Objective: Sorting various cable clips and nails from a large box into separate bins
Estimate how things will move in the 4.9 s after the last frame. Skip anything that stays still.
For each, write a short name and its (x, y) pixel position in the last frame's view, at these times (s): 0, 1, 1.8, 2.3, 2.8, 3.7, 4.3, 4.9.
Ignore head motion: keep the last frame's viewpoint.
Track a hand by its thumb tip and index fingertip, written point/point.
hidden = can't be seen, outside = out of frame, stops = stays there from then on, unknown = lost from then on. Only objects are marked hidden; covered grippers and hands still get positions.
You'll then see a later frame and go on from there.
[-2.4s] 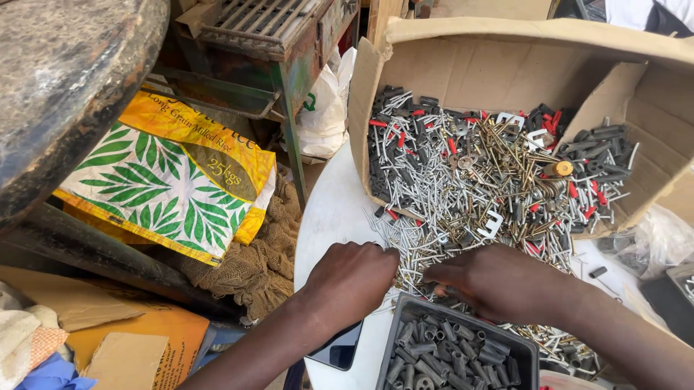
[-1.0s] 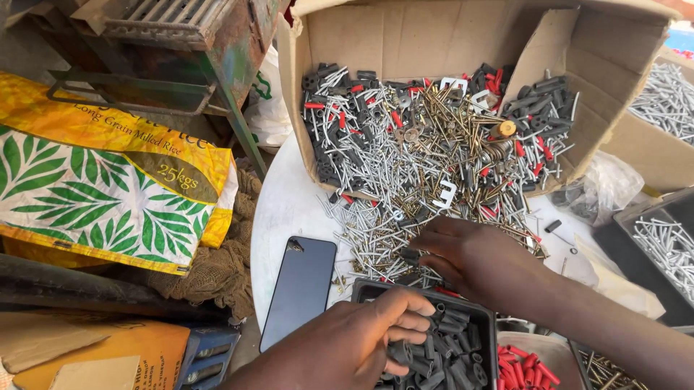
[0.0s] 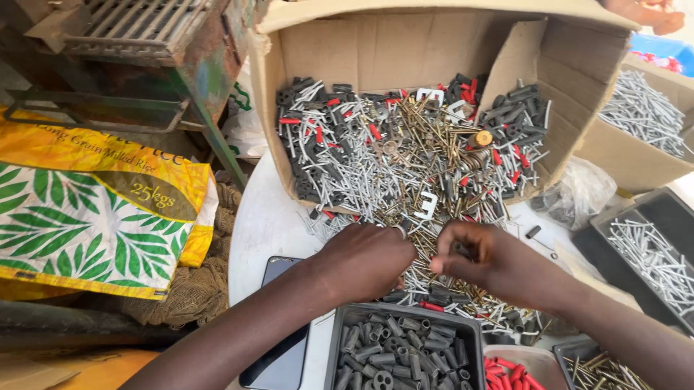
bunch of black plastic clips: (460, 249) (476, 275) (504, 248) (487, 257) (470, 266) (491, 285) (518, 321) hidden
left hand: (395, 283)/(389, 271) (419, 294)/(415, 293) (425, 270)/(424, 280) (425, 238)/(410, 258) (399, 292)/(391, 291) (390, 233)/(413, 198) (415, 255)/(402, 269) (393, 314)/(395, 332)
right hand: (436, 264)/(440, 264) (456, 291)/(464, 293) (492, 239)/(487, 263) (437, 297)/(443, 278) (445, 273)/(433, 278) (467, 293)/(458, 292) (472, 321)/(475, 339) (437, 261)/(434, 263)

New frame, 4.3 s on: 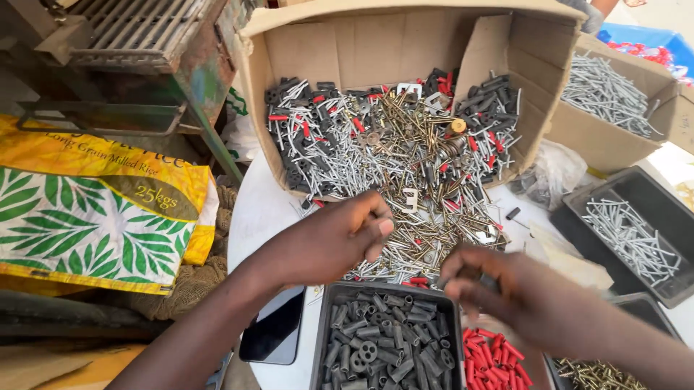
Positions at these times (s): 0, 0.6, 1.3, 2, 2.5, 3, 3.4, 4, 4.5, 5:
left hand: (389, 227)/(378, 240) (369, 277)/(373, 295) (336, 204)/(339, 202) (329, 99)/(309, 84) (341, 158)/(339, 120) (316, 164)/(334, 143) (340, 197)/(351, 185) (326, 202)/(335, 193) (344, 213)/(356, 202) (339, 190)/(352, 178)
right hand: (445, 285)/(449, 303) (412, 234)/(411, 236) (434, 200)/(421, 194) (441, 211)/(469, 238) (437, 226)/(473, 250) (389, 200)/(393, 209) (384, 188)/(376, 180) (370, 186)/(360, 178) (396, 167)/(397, 189) (384, 216)/(389, 199)

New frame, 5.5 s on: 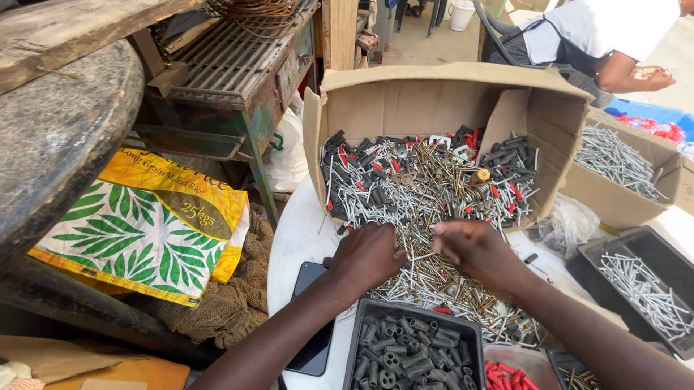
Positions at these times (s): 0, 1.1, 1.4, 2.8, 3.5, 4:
left hand: (405, 260)/(389, 259) (361, 261)/(345, 255) (352, 223)/(355, 234) (343, 209)/(349, 220) (330, 258)/(319, 247) (320, 257)/(320, 235)
right hand: (443, 231)/(437, 251) (421, 221)/(417, 240) (384, 249)/(387, 231) (368, 244)/(373, 237) (399, 198)/(393, 197) (377, 205)/(391, 193)

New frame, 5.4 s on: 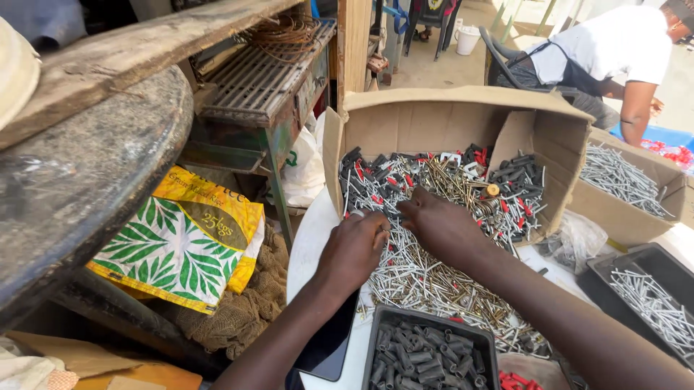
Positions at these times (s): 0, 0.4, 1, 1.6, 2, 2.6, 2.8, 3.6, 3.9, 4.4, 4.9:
bunch of black plastic clips: hidden hidden hidden hidden (344, 234) hidden hidden (355, 212) (356, 222) (362, 233) (357, 233)
bunch of black plastic clips: hidden hidden hidden (412, 206) (418, 204) (429, 199) hidden hidden hidden hidden hidden
left hand: (386, 238)/(387, 234) (379, 226)/(384, 219) (386, 210)/(394, 209) (392, 205)/(391, 199) (354, 216)/(359, 219) (373, 236)/(378, 230) (376, 237)/(386, 230) (375, 200)/(378, 198) (352, 196)/(363, 206) (360, 207)/(368, 224) (360, 217)/(370, 226)
right hand: (407, 229)/(406, 218) (404, 229)/(404, 208) (408, 205)/(402, 211) (405, 212)/(404, 213) (393, 218)/(388, 206) (422, 173)/(419, 191) (398, 182)/(403, 189) (399, 203)/(397, 185) (393, 202)/(391, 187) (392, 202)/(389, 189) (379, 203)/(382, 193)

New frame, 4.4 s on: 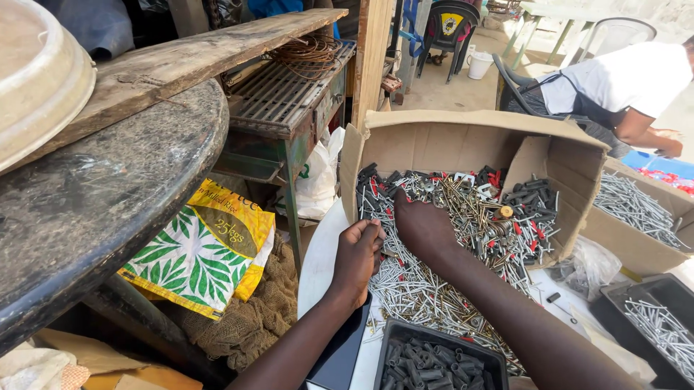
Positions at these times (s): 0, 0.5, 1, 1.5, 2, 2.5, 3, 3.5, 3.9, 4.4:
bunch of black plastic clips: hidden hidden hidden hidden hidden hidden (473, 244) (468, 334) hidden hidden
left hand: (377, 221)/(384, 238) (376, 231)/(386, 241) (384, 233)/(396, 241) (404, 236)/(403, 237) (379, 218)/(383, 206) (383, 214)/(386, 218) (375, 209)/(375, 214) (412, 281)/(413, 295) (432, 376)/(434, 371) (369, 294)/(380, 284)
right hand: (408, 218)/(405, 205) (395, 219)/(398, 209) (402, 211)/(411, 212) (408, 256)/(410, 238) (407, 206)/(394, 195) (429, 203)/(432, 198) (472, 248)/(469, 245) (457, 341)/(464, 346) outside/(444, 383) outside

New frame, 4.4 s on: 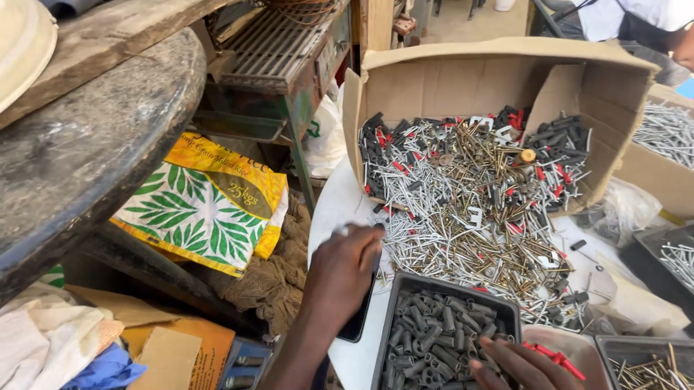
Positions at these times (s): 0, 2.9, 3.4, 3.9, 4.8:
left hand: (374, 246)/(385, 235) (443, 294)/(418, 290) (421, 302)/(424, 308) (433, 280)/(434, 262) (466, 367)/(463, 314)

